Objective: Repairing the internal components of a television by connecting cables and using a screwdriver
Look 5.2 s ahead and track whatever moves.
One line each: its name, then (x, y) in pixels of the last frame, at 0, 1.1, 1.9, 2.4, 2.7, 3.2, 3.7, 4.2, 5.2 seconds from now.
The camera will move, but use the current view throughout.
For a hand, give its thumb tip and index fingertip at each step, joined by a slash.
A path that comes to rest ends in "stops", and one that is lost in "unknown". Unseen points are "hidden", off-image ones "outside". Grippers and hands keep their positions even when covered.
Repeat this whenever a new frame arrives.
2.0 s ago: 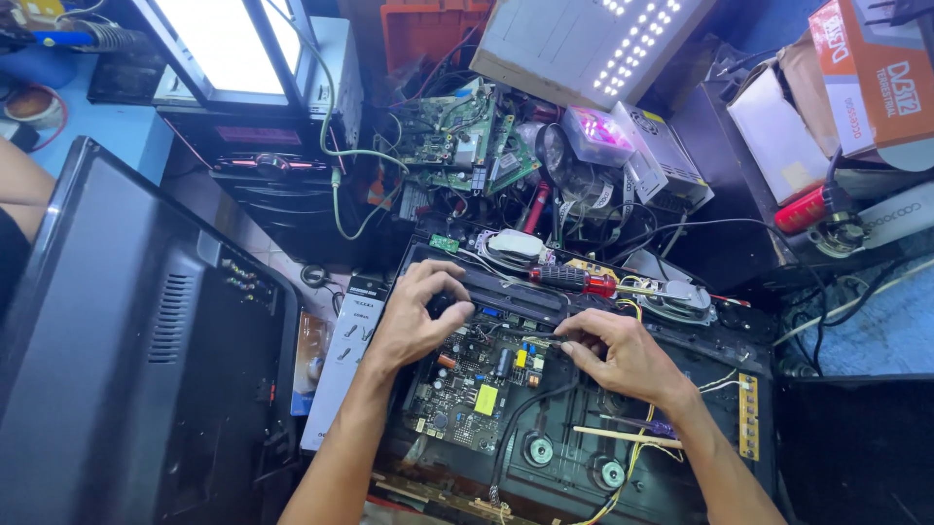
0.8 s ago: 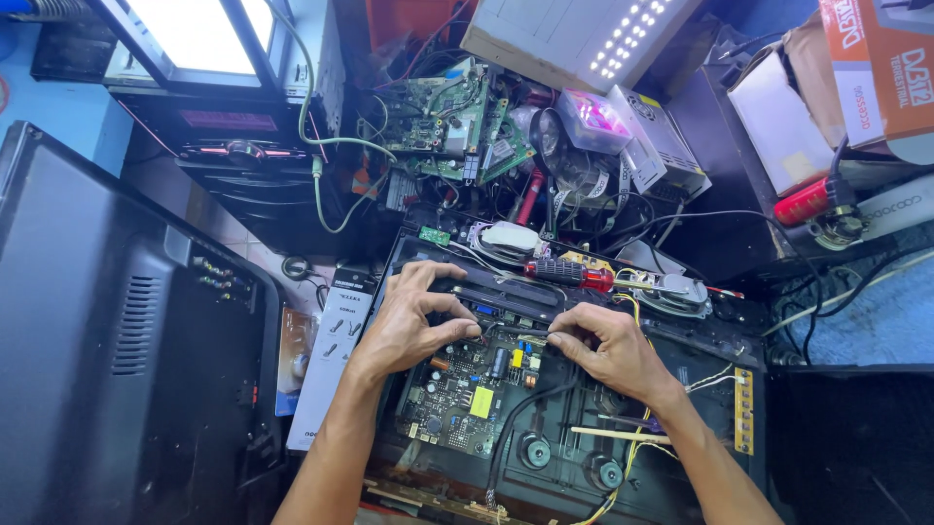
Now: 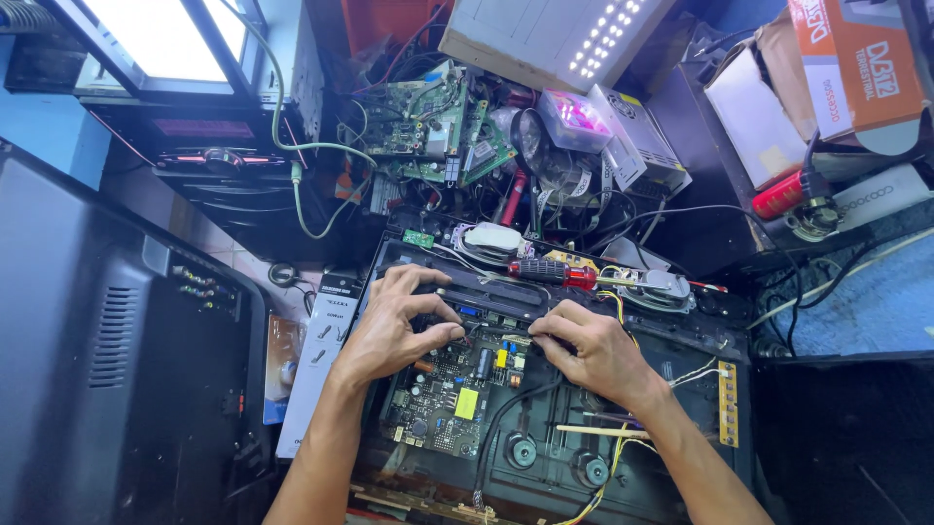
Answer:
left hand: (458, 332)/(455, 326) (446, 328)/(454, 326) (438, 322)/(442, 319) (437, 320)/(441, 317) (439, 321)/(440, 319) (451, 326)/(435, 328) (457, 330)/(432, 332) (460, 329)/(436, 330) (459, 328)/(449, 328)
right hand: (540, 336)/(530, 333) (550, 346)/(537, 345) (553, 339)/(538, 335) stops

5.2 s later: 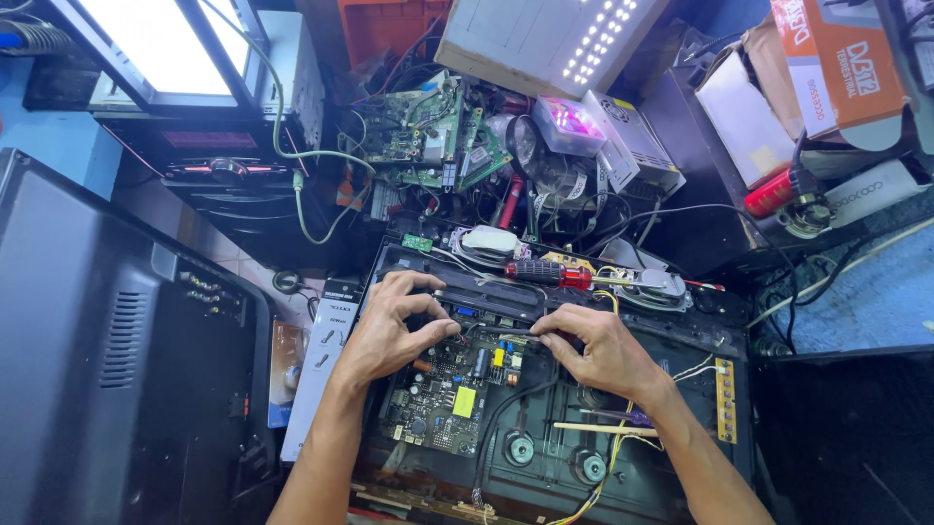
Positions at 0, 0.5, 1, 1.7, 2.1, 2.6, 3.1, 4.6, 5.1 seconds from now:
left hand: (455, 327)/(446, 328) (450, 321)/(446, 324) (446, 324)/(446, 321) (414, 425)/(415, 423) outside/(490, 508) (495, 524)/(484, 522) (485, 507)/(457, 516) (482, 512)/(479, 489) (490, 486)/(486, 455)
right hand: (545, 332)/(530, 333) (546, 339)/(533, 326) (563, 362)/(534, 332) (553, 391)/(526, 332) (555, 385)/(531, 333) (555, 385)/(528, 331) (562, 369)/(541, 334) (553, 374)/(537, 329) (552, 380)/(550, 367)

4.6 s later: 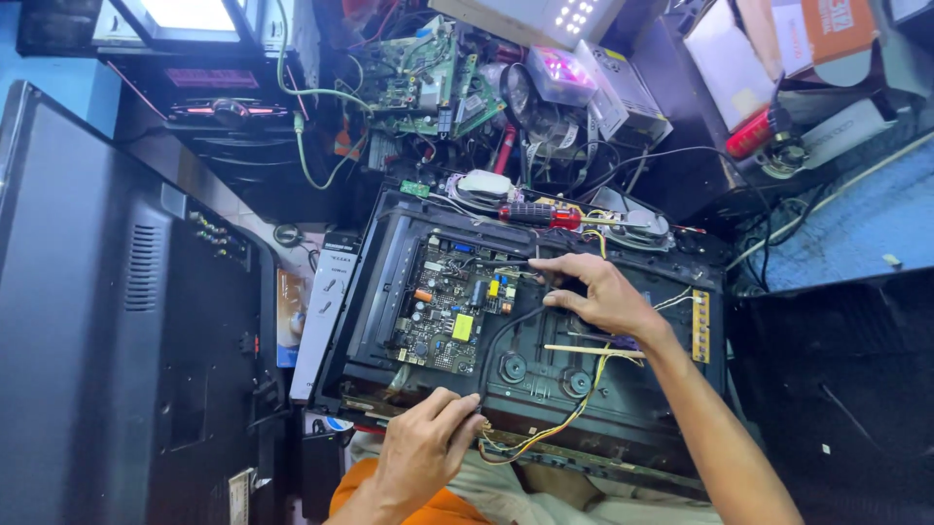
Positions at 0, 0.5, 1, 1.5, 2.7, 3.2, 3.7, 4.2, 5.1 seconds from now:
black sleeved cable: (521, 319) (521, 317) (526, 310) (521, 313) (519, 326) (519, 327) (514, 328) (510, 335) (523, 324)
left hand: (481, 417)/(478, 399) (488, 396)/(484, 371) (498, 374)/(496, 355) (497, 346)/(487, 326) (495, 335)/(493, 331) (497, 339)/(498, 335) (488, 356)/(485, 353) (483, 371)/(484, 350) (494, 292)/(499, 280)
right hand: (545, 302)/(530, 261) (544, 307)/(542, 296) (577, 290)/(568, 262) (539, 318)/(532, 287) (538, 334)/(543, 329) (535, 326)/(539, 276) (533, 328)/(535, 311) (531, 338)/(534, 327) (538, 297)/(537, 267)

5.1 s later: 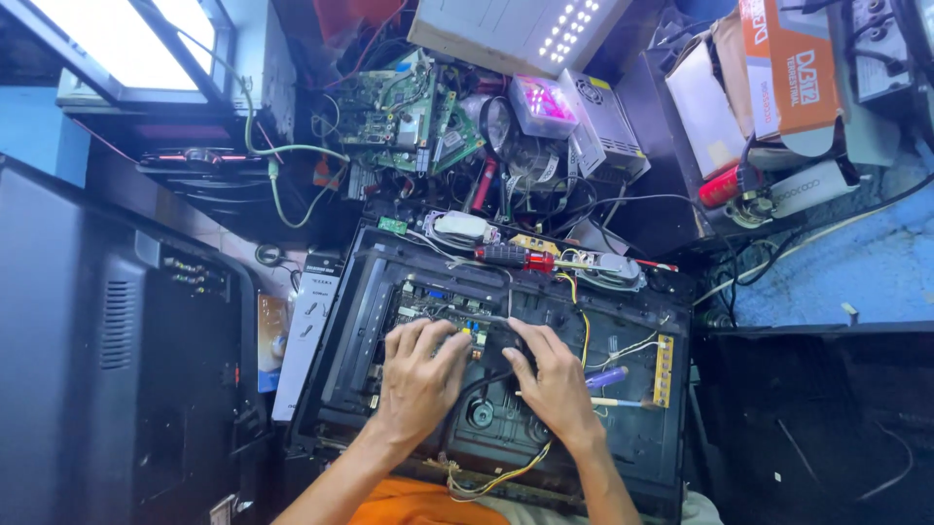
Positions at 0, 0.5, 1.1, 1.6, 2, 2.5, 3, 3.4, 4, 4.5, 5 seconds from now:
left hand: (465, 349)/(470, 338) (472, 311)/(468, 311) (467, 312)/(467, 308) (466, 312)/(467, 309) (454, 335)/(455, 328) (417, 330)/(434, 313) (448, 361)/(457, 335) (466, 365)/(471, 339) (477, 337)/(470, 311) stops
right hand: (509, 350)/(509, 319) (507, 326)/(507, 320) (511, 330)/(499, 314) (512, 332)/(498, 315) (509, 328)/(500, 315) (508, 326)/(500, 314) (506, 327)/(499, 314) (508, 328)/(499, 315) (509, 327)/(500, 314) (499, 319)/(497, 315) (497, 315)/(499, 309)

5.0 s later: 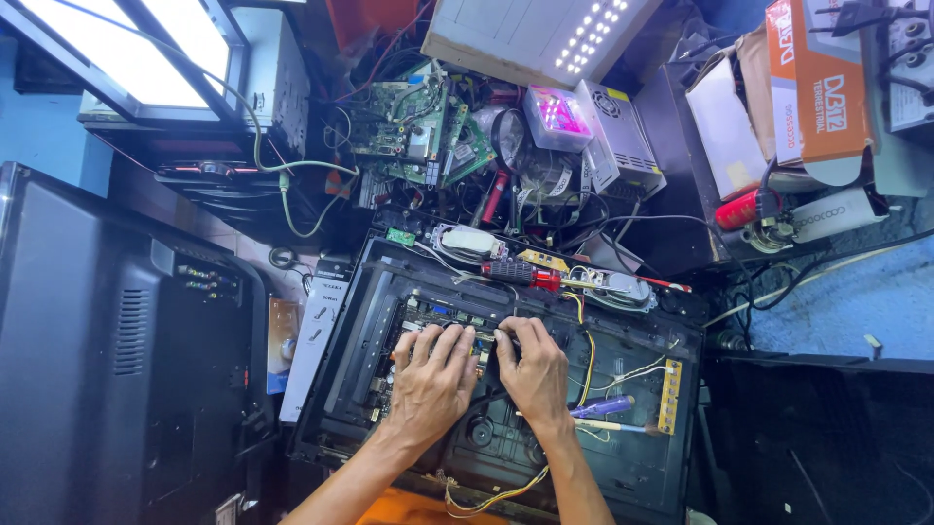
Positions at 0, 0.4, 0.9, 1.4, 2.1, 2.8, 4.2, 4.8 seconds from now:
left hand: (476, 356)/(472, 330) (476, 358)/(466, 328) (475, 356)/(470, 333) (475, 357)/(469, 331) (470, 351)/(468, 327) (471, 354)/(469, 328) (435, 437)/(434, 426) (455, 457)/(454, 428)
right hand: (500, 334)/(502, 328) (505, 338)/(492, 331) (508, 340)/(498, 333) (510, 341)/(498, 334) (508, 340)/(496, 333) (514, 346)/(506, 334) (515, 389)/(512, 378) (498, 396)/(511, 383)

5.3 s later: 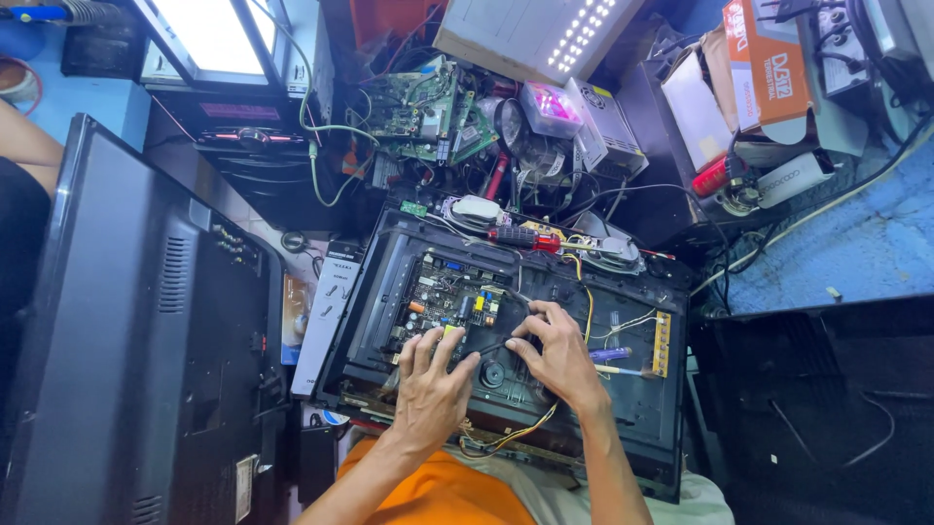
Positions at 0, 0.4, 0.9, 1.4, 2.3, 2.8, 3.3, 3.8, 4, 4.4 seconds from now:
black sleeved cable: (496, 346) (495, 345) (496, 346) (493, 348) (496, 346) (504, 320) stops
left hand: (469, 367)/(475, 356) (466, 370)/(480, 354) (467, 368)/(473, 350) (464, 385)/(456, 369) (460, 394)/(438, 400) (482, 374)/(487, 353) (544, 361)/(549, 354) (558, 356)/(551, 353) (555, 344)/(554, 345) (552, 335)/(550, 342)
right hand: (510, 342)/(516, 338) (505, 344)/(513, 339) (511, 343)/(511, 339) (505, 348)/(512, 341) (515, 344)/(511, 337) (611, 335)/(599, 316) (659, 356)/(656, 336) (655, 354)/(653, 337) (645, 352)/(651, 336) (624, 354)/(631, 332)

